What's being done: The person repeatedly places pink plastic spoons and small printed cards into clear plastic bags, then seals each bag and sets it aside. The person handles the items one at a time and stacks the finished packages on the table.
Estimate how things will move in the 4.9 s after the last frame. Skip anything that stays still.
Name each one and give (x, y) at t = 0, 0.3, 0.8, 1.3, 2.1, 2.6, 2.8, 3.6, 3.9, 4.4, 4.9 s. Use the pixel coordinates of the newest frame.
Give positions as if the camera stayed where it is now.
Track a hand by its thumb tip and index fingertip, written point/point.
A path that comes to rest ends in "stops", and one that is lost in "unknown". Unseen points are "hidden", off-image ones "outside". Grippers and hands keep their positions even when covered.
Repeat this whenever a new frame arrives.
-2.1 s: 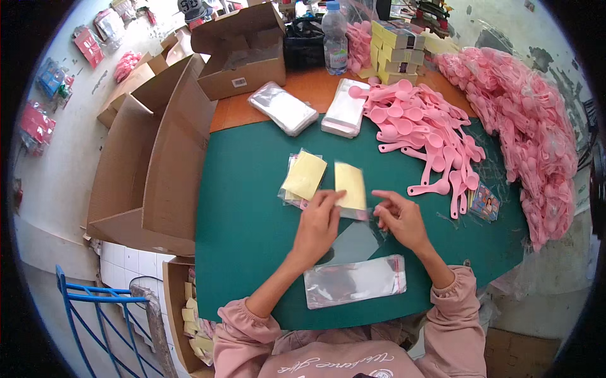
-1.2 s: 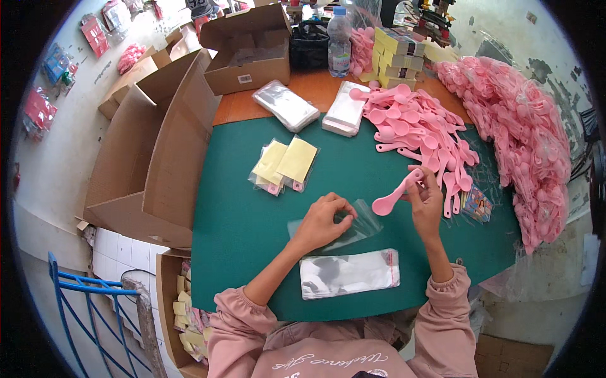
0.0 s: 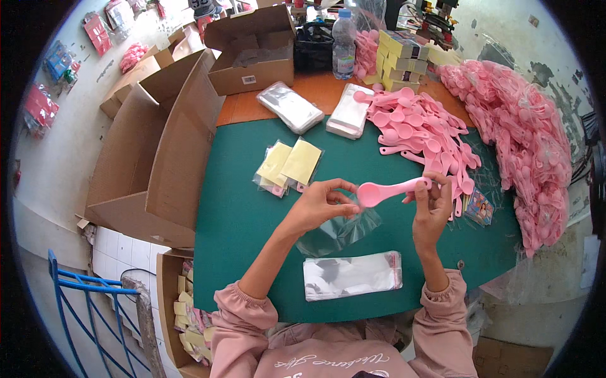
pink plastic spoon: (392, 190) (391, 193) (388, 202) (364, 207) (321, 219) (324, 219) (324, 221) (329, 235) (330, 236) (341, 223) (348, 206)
clear plastic bag: (339, 230) (344, 225) (352, 225) (360, 216) (335, 208) (333, 213) (334, 214) (339, 230) (337, 231) (351, 216) (343, 183)
printed card with yellow back: hidden hidden hidden hidden (481, 205) (387, 177) (377, 199) (360, 220) (346, 227) (347, 211) (345, 178)
left hand: (358, 209)/(355, 193) (358, 207)/(355, 188) (365, 203)/(364, 185) (362, 192)/(372, 211) (345, 188)/(353, 193) (349, 187)/(356, 194) (350, 192)/(354, 197) (362, 208)/(366, 201) (361, 210)/(366, 196) (337, 222)/(348, 201) (336, 203)/(324, 189)
right hand: (419, 183)/(421, 174) (417, 184)/(422, 176) (411, 182)/(416, 173) (401, 179)/(398, 174) (496, 205)/(504, 201) (396, 174)/(398, 171) (387, 189)/(390, 184) (368, 219)/(377, 212) (367, 216)/(369, 208) (370, 211)/(371, 209) (359, 221)/(354, 204)

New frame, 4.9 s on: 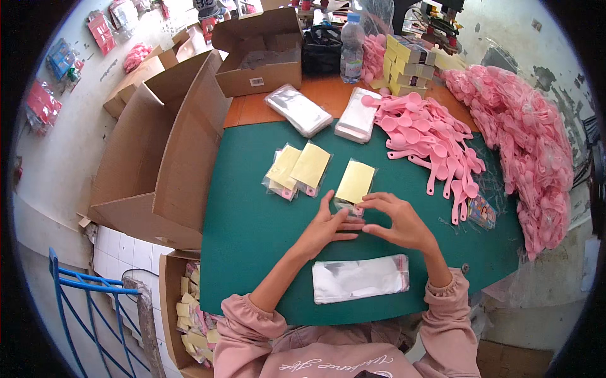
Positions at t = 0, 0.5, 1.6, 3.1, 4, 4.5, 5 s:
pink plastic spoon: (358, 210) hidden hidden (371, 208) (370, 214) (349, 214) (329, 214)
clear plastic bag: (354, 187) (356, 191) (358, 193) (360, 191) (360, 190) (338, 187) (332, 188)
printed card with yellow back: (355, 181) (356, 185) (358, 188) (360, 184) (358, 188) (338, 185) (333, 185)
pink plastic spoon: (433, 176) (433, 176) (433, 176) (433, 176) (433, 176) (443, 169) (429, 177)
clear plastic bag: hidden hidden hidden hidden hidden (363, 278) (372, 263)
left hand: (346, 207)/(333, 193) (343, 221)/(336, 192) (343, 222)/(349, 204) (345, 225)/(350, 216) (350, 214)/(342, 205) (344, 223)/(339, 203) (369, 251)/(372, 244)
right hand: (369, 225)/(364, 208) (351, 235)/(352, 225) (353, 244)/(356, 233) (377, 217)/(379, 211) (378, 211)/(380, 205) (431, 180)/(438, 167) (451, 175)/(449, 169)

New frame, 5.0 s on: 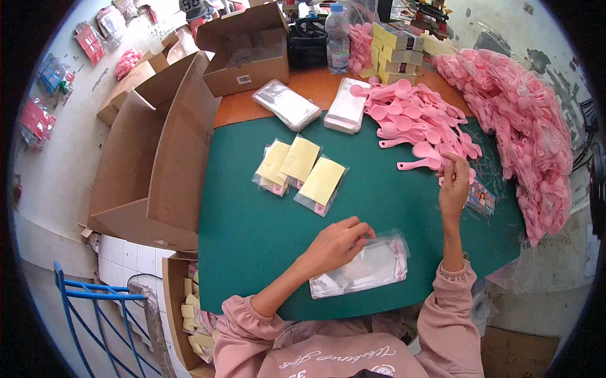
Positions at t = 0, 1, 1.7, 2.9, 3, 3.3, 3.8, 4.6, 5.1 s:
pink plastic spoon: (421, 164) (382, 196) (371, 209) (332, 233) (331, 234) (327, 234) (335, 240) (368, 201) (369, 201)
clear plastic bag: (367, 255) (354, 229) (362, 221) (346, 228) (344, 229) (342, 229) (345, 232) (359, 186) (359, 184)
printed card with yellow back: hidden hidden (480, 198) (387, 195) (381, 204) (380, 205) (354, 226) (358, 175) (358, 177)
left hand: (364, 243)/(366, 236) (354, 217)/(349, 203) (355, 213)/(361, 215) (348, 199)/(355, 208) (348, 200)/(353, 210) (346, 198)/(354, 208) (349, 222)/(348, 200) (349, 201)/(346, 186) (345, 217)/(331, 186)
right hand: (444, 161)/(443, 155) (400, 184)/(402, 172) (385, 193)/(386, 186) (410, 186)/(413, 182) (402, 192)/(405, 188) (400, 196)/(403, 193) (370, 220)/(370, 213) (378, 207)/(372, 187) (350, 233)/(354, 221)

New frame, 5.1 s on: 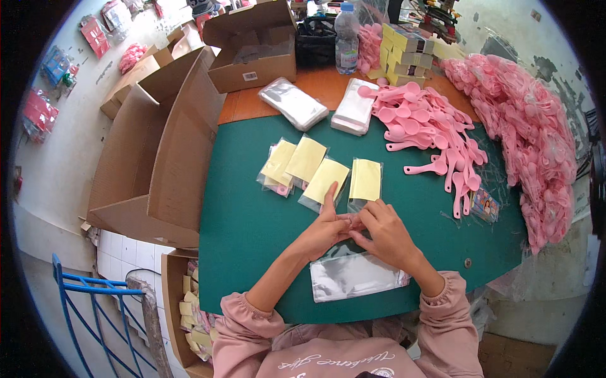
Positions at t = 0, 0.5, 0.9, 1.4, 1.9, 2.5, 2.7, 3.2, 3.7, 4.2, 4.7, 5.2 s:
sealed package with yellow-backed card: (305, 160) (305, 160) (305, 160) (305, 160) (305, 160) (305, 160) (305, 160) (265, 148) (250, 154) stops
small stack of sealed yellow packages: (276, 165) (276, 165) (276, 165) (276, 165) (276, 165) (276, 165) (276, 165) (240, 161) (228, 167) stops
clear plastic bag: (324, 184) (324, 184) (324, 184) (324, 184) (324, 184) (324, 184) (324, 184) (277, 163) (259, 173) stops
printed card with yellow back: (326, 180) (326, 180) (326, 180) (326, 180) (326, 180) (326, 180) (326, 180) (277, 159) (259, 169) stops
pink plastic spoon: (375, 205) (376, 205) (376, 205) (384, 207) (376, 213) (376, 211) (377, 211) (311, 179) (300, 183) stops
clear plastic bag: (365, 187) (364, 187) (370, 189) (370, 188) (367, 189) (368, 187) (368, 188) (304, 160) (290, 164) stops
printed card with yellow back: (365, 180) (364, 179) (371, 178) (369, 177) (367, 184) (368, 183) (368, 184) (303, 156) (289, 161) stops
pink plastic spoon: (426, 168) (426, 168) (426, 168) (426, 168) (426, 168) (426, 168) (426, 168) (430, 169) (415, 191) (405, 185) (392, 195) (395, 194)
clear plastic bag: (343, 249) (343, 249) (343, 249) (343, 249) (343, 249) (343, 249) (343, 249) (343, 249) (370, 233) (357, 223) (356, 235) (356, 235)
left hand: (350, 220)/(336, 188) (349, 215)/(328, 182) (354, 218)/(364, 195) (346, 216)/(357, 199) (352, 215)/(349, 213) (355, 211)/(353, 198) (360, 213)/(358, 192) (304, 188)/(302, 159) (359, 220)/(353, 196) (359, 210)/(351, 203) (362, 215)/(355, 195) (362, 219)/(361, 199)
right hand: (355, 236)/(359, 224) (359, 239)/(365, 233) (490, 159)/(491, 146) (381, 214)/(384, 204) (380, 212)/(383, 212) (380, 208)/(383, 198) (380, 208)/(382, 189) (414, 177)/(411, 164) (415, 177)/(414, 163) (425, 174)/(429, 167) (412, 182)/(413, 174) (415, 182)/(415, 174)

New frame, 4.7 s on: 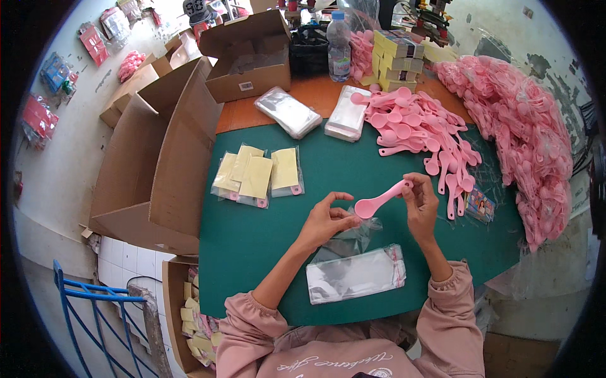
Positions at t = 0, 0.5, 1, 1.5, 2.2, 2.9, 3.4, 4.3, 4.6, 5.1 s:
pink plastic spoon: (383, 198) (384, 198) (383, 200) (380, 197) (379, 199) (358, 228) (333, 234) (331, 236) (330, 235) (332, 245)
clear plastic bag: (348, 238) (349, 238) (348, 237) (347, 236) (344, 235) (355, 234) (352, 211) (340, 223) (341, 227) (344, 239)
printed card with yellow back: hidden hidden hidden hidden hidden (477, 205) (477, 205) (381, 200) (386, 208) (359, 229)
left hand: (357, 219)/(350, 199) (357, 223)/(356, 204) (356, 220)/(356, 202) (357, 219)/(356, 203) (356, 216)/(355, 201) (361, 215)/(368, 207) (350, 202)/(363, 211) (353, 202)/(360, 208) (358, 207)/(362, 214) (351, 218)/(344, 189)
right hand: (405, 186)/(406, 177) (407, 185)/(407, 178) (407, 186)/(407, 177) (408, 185)/(408, 176) (406, 187)/(408, 178) (379, 206)/(381, 192) (420, 197)/(408, 185) (399, 187)/(401, 185) (398, 197)/(402, 194) (373, 225)/(374, 215)

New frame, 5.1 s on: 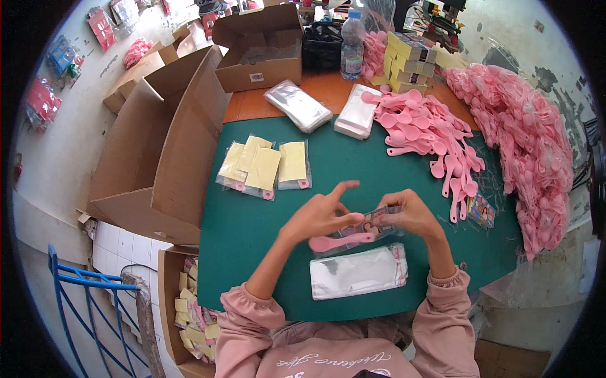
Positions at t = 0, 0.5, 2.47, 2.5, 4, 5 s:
pink plastic spoon: (341, 241) (362, 218) (358, 213) (361, 212) (366, 212) (311, 199)
clear plastic bag: (352, 235) (370, 212) (351, 198) (353, 197) (354, 188) (306, 176)
printed card with yellow back: (365, 227) (366, 208) (350, 186) (352, 185) (354, 184) (307, 172)
left hand: (355, 216)/(349, 186) (343, 215)/(348, 192) (350, 218)/(356, 212) (349, 216)/(354, 211) (344, 216)/(343, 202) (370, 252)/(369, 244)
right hand: (376, 223)/(377, 214) (386, 210)/(390, 210) (428, 202)/(433, 177) (398, 220)/(403, 191) (370, 211)/(369, 196) (451, 187)/(450, 173)

